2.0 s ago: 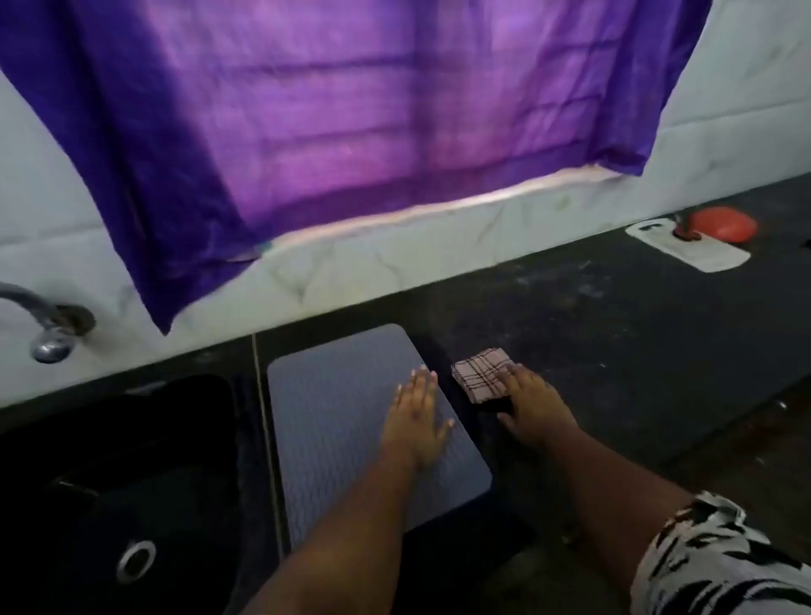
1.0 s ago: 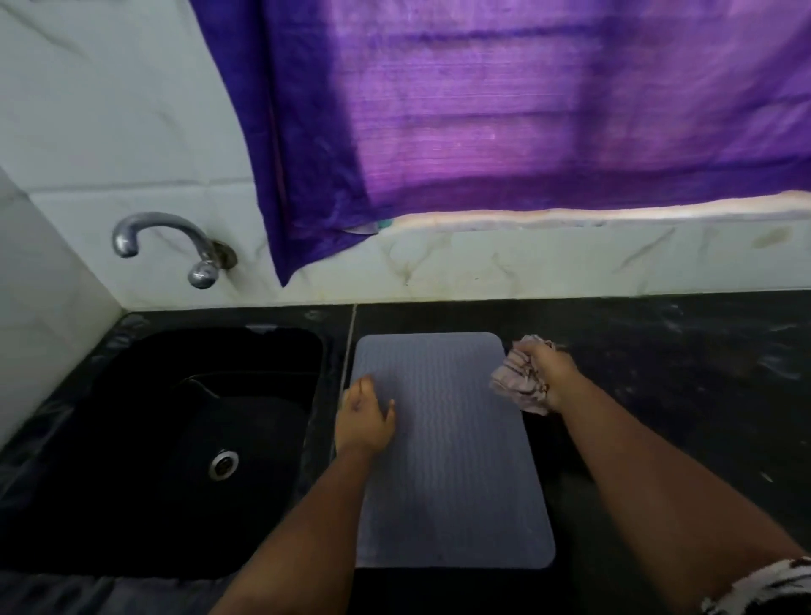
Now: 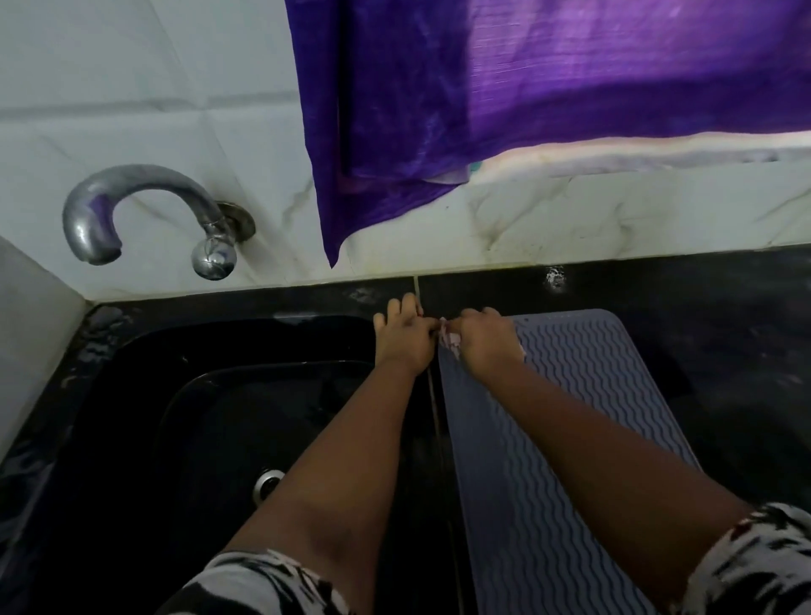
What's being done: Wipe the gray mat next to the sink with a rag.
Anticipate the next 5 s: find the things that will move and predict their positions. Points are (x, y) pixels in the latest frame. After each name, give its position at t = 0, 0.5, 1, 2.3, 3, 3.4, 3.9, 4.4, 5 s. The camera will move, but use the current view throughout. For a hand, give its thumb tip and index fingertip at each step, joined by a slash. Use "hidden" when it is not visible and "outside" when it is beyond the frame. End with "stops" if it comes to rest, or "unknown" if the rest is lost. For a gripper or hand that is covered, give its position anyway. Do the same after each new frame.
pink checkered rag: (455, 340) (451, 333) (466, 353) (501, 565) outside (478, 505) outside outside (512, 366)
left hand: (440, 323)/(438, 329) (438, 328)/(435, 329) (444, 319)/(436, 327) (472, 377)/(459, 357) (462, 391)/(458, 379) (468, 430)/(471, 416) (485, 469)/(478, 434) (503, 527)/(486, 466) (469, 364)/(468, 338)
right hand: (456, 339)/(454, 335) (463, 334)/(452, 326) (468, 362)/(466, 348) (503, 551)/(486, 531) (513, 610)/(507, 570) (479, 496)/(472, 480) outside outside (517, 385)/(512, 359)

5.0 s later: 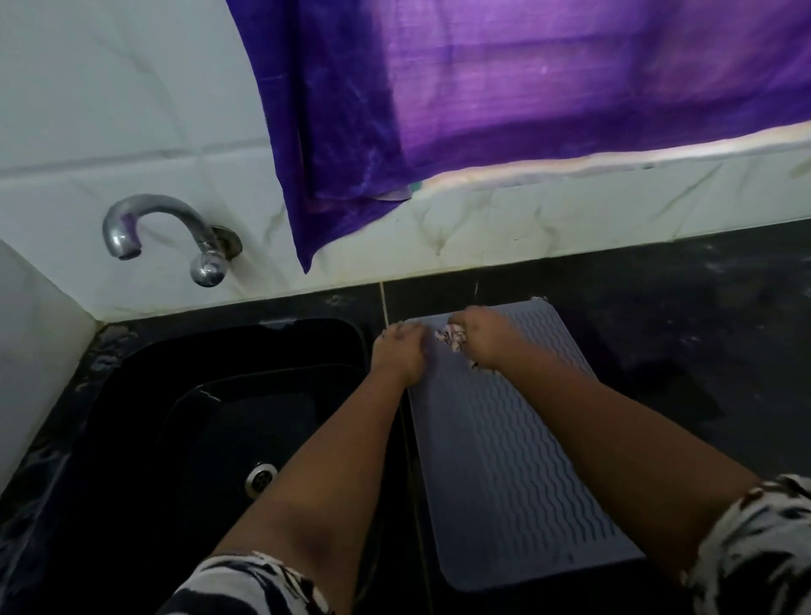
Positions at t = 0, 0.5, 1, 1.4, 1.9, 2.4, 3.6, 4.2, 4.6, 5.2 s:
pink checkered rag: (454, 337) (434, 359) (425, 334) (446, 376) (458, 421) (436, 351) (449, 349) (447, 356) (483, 423) (471, 444)
left hand: (423, 343)/(422, 324) (416, 329)/(415, 313) (417, 330)/(420, 322) (412, 330)/(416, 318) (412, 332)/(417, 316) (425, 349)/(426, 335) stops
right hand: (459, 353)/(457, 335) (434, 355)/(438, 356) (430, 335)/(429, 331) (446, 384)/(445, 373) (456, 420)/(448, 413) (440, 350)/(443, 344) (450, 351)/(454, 338) (447, 355)/(454, 343) (473, 416)/(478, 411) (465, 442)/(465, 427)

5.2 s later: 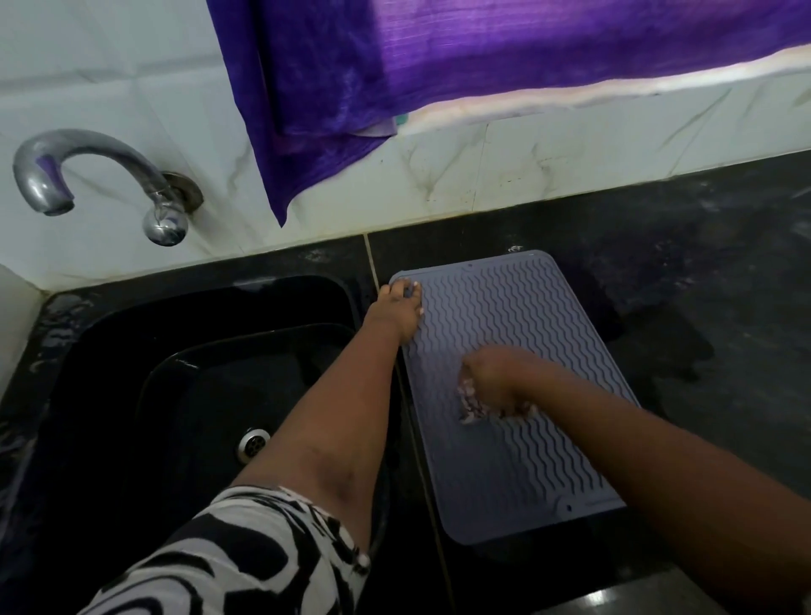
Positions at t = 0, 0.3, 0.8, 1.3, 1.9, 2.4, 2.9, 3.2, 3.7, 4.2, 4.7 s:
pink checkered rag: (473, 401) (444, 326) (460, 303) (491, 399) (485, 474) (457, 413) (454, 383) (507, 513) (470, 458) (461, 403) (511, 461)
left hand: (417, 304)/(415, 282) (432, 310)/(414, 281) (433, 310)/(413, 281) (432, 309)/(413, 280) (427, 306)/(412, 280) (430, 327)/(425, 322) (421, 358)/(429, 356) (425, 359)/(426, 351) (424, 368)/(422, 353) (437, 374)/(426, 344) (438, 378)/(428, 350)
right hand: (468, 399)/(466, 384) (443, 324)/(446, 321) (460, 307)/(460, 299) (479, 407)/(486, 385) (485, 475)/(480, 464) (459, 414)/(449, 385) (461, 389)/(460, 374) (505, 518)/(489, 500) (478, 465)/(469, 423) (470, 407)/(462, 392) (504, 470)/(502, 471)

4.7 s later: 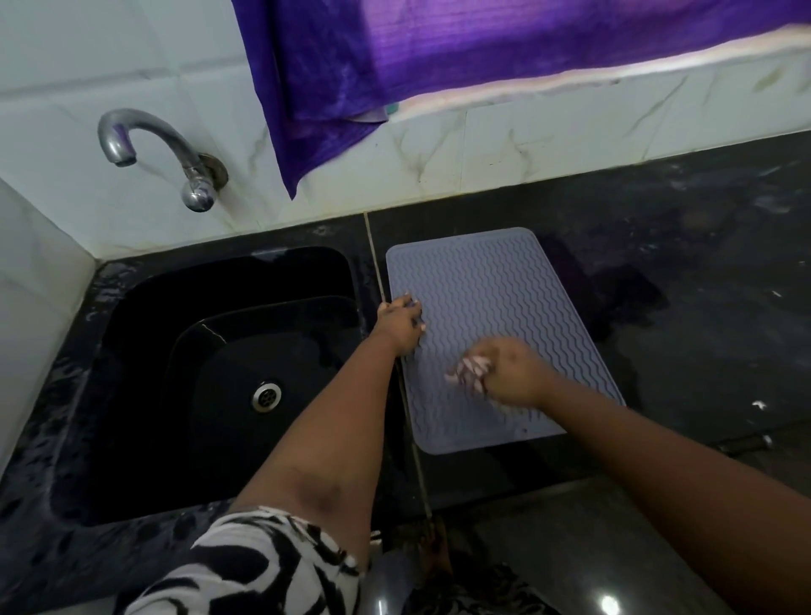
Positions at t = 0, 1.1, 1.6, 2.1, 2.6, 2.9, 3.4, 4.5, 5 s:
pink checkered rag: (474, 374) (446, 342) (486, 349) (461, 433) (448, 392) (487, 414) (463, 432) (445, 391) (511, 409)
left hand: (421, 322)/(415, 302) (428, 320)/(415, 301) (431, 325)/(414, 298) (431, 324)/(414, 299) (431, 325)/(414, 299) (431, 323)/(414, 300) (425, 331)/(413, 330) (434, 356)/(416, 325) (435, 356)/(420, 326)
right hand: (467, 381)/(467, 383) (447, 342)/(445, 334) (483, 342)/(487, 350) (461, 430)/(465, 421) (454, 394)/(438, 373) (483, 404)/(483, 412) (470, 428)/(459, 406) (447, 395)/(447, 376) (510, 402)/(515, 416)

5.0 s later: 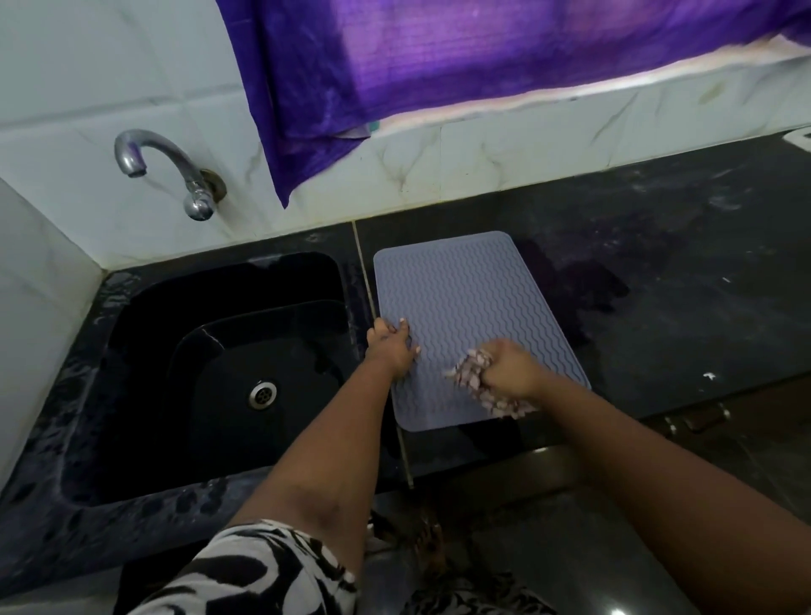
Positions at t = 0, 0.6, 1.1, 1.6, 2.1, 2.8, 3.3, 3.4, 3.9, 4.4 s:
pink checkered rag: (482, 382) (460, 447) (447, 412) (442, 423) (473, 446) (436, 223) (439, 322) (444, 329) (440, 330) (453, 325)
left hand: (417, 344)/(403, 318) (409, 319)/(391, 326) (407, 323)/(391, 328) (404, 319)/(394, 331) (408, 320)/(393, 328) (416, 261)/(411, 248) (414, 264)/(411, 249) (414, 264)/(411, 250) (411, 292)/(408, 271) (420, 317)/(416, 303)
right hand: (481, 376)/(484, 386) (462, 434)/(459, 434) (455, 406)/(452, 397) (453, 429)/(447, 421) (477, 437)/(463, 436) (438, 228)/(437, 223) (440, 320)/(440, 312) (445, 331)/(452, 330) (442, 322)/(443, 319) (456, 333)/(459, 335)

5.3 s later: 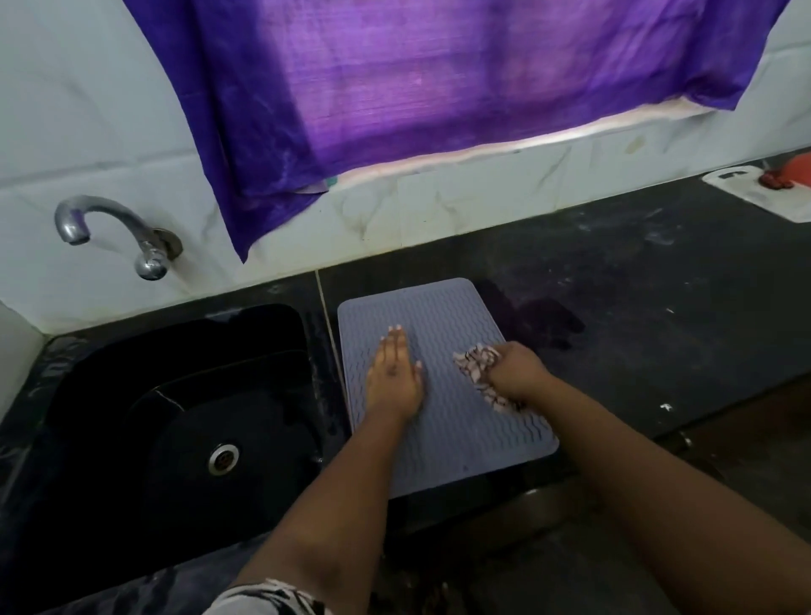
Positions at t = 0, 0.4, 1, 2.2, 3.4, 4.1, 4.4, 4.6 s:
pink checkered rag: (483, 373) (422, 282) (443, 351) (450, 393) (516, 439) (432, 275) (428, 300) (453, 354)
left hand: (413, 358)/(393, 327) (404, 302)/(397, 282) (396, 309)/(397, 289) (412, 338)/(400, 316) (433, 383)/(409, 359) (424, 306)/(411, 280) (414, 304)/(408, 286) (413, 305)/(408, 287)
right hand: (481, 359)/(483, 367) (426, 279)/(422, 278) (441, 351)/(446, 353) (451, 392)/(445, 381) (520, 453)/(510, 438) (439, 268)/(431, 268) (439, 295)/(433, 295) (453, 348)/(449, 339)

